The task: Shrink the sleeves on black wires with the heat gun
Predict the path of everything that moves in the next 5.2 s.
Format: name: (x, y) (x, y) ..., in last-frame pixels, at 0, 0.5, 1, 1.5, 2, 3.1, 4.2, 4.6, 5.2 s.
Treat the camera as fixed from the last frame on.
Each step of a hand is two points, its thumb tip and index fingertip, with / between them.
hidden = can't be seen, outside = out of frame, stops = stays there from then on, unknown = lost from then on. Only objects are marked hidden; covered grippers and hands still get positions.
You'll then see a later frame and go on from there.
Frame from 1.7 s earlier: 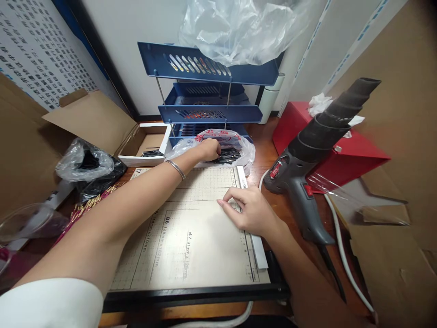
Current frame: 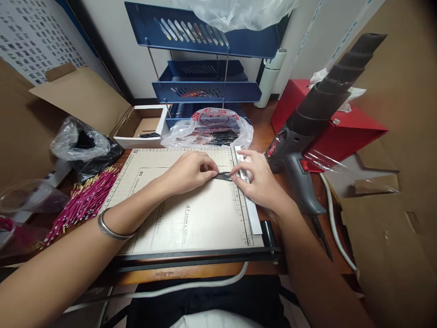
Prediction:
left hand: (215, 172)/(218, 175) (219, 175)/(219, 176) (219, 177)/(218, 180) (221, 175)/(220, 177) (219, 168)/(223, 168) (222, 170)/(225, 174) (221, 180)/(222, 172) (218, 176)/(218, 180) (214, 174)/(217, 178)

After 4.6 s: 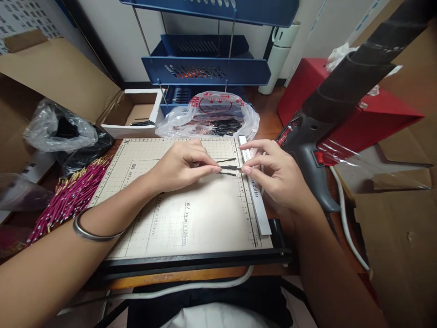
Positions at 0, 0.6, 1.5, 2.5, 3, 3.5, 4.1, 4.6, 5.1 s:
left hand: (222, 169)/(221, 174) (217, 167)/(220, 172) (217, 177)/(212, 179) (217, 171)/(211, 177) (215, 170)/(214, 173) (226, 168)/(226, 168) (226, 165)/(226, 168) (229, 168)/(229, 169) (232, 170)/(234, 173)
right hand: (244, 166)/(241, 175) (246, 167)/(244, 176) (240, 178)/(239, 184) (239, 176)/(239, 179) (238, 171)/(236, 175) (238, 166)/(234, 170) (240, 163)/(234, 167) (236, 167)/(234, 169) (238, 168)/(236, 173)

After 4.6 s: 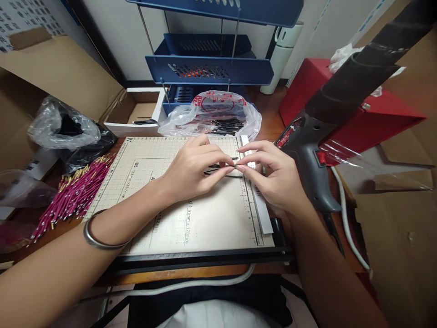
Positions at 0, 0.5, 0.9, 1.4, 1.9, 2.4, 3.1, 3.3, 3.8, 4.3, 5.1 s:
left hand: (232, 168)/(231, 168) (235, 169)/(237, 172) (234, 171)/(237, 173) (217, 163)/(214, 166) (218, 171)/(216, 174) (218, 165)/(216, 168) (228, 167)/(228, 170) (229, 165)/(228, 168) (230, 165)/(231, 169) (229, 166)/(232, 168) (231, 169)/(234, 170)
right hand: (239, 166)/(236, 168) (240, 167)/(239, 173) (241, 168)/(240, 174) (242, 169)/(240, 174) (241, 175)/(241, 179) (239, 165)/(237, 168) (238, 165)/(234, 169) (244, 165)/(236, 166) (240, 169)/(234, 168) (238, 166)/(234, 170) (239, 169)/(236, 174)

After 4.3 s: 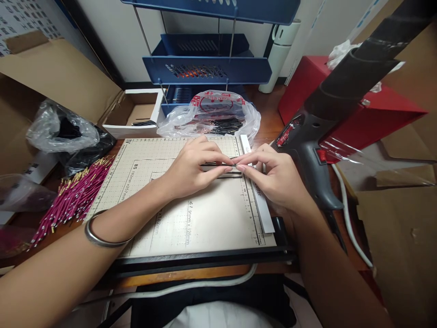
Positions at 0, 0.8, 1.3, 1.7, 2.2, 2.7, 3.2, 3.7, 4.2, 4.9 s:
left hand: (229, 166)/(232, 168) (231, 169)/(234, 170) (219, 160)/(219, 161) (218, 164)/(216, 166) (218, 161)/(216, 164) (220, 159)/(217, 162) (229, 165)/(228, 165) (229, 161)/(232, 165) (228, 165)/(231, 167) (219, 160)/(217, 162)
right hand: (238, 166)/(234, 169) (239, 168)/(236, 173) (242, 166)/(240, 170) (241, 167)/(239, 170) (241, 167)/(239, 171) (238, 164)/(234, 158) (236, 162)/(235, 166) stops

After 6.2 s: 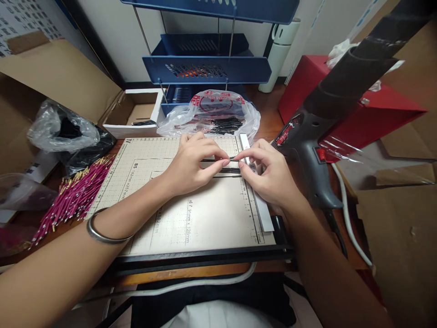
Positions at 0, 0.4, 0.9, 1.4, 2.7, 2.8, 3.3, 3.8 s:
left hand: (227, 160)/(226, 165) (230, 164)/(230, 166) (229, 165)/(232, 168) (230, 166)/(231, 169) (217, 157)/(215, 162) (216, 157)/(213, 163) (211, 154)/(211, 158) (214, 161)/(214, 164)

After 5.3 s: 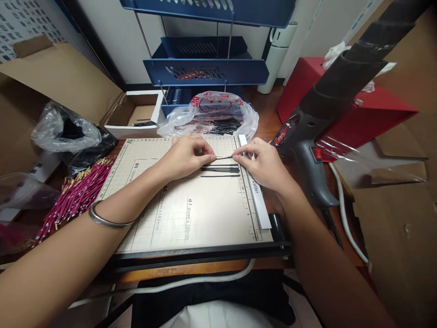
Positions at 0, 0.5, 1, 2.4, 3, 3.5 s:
left hand: (215, 156)/(213, 159) (223, 158)/(224, 162) (224, 159)/(225, 163) (224, 158)/(225, 163) (217, 153)/(217, 160) (215, 151)/(211, 159)
right hand: (235, 156)/(231, 158) (234, 158)/(229, 161) (239, 161)/(231, 162) (237, 160)/(237, 165) (242, 157)/(240, 161) (243, 154)/(241, 159)

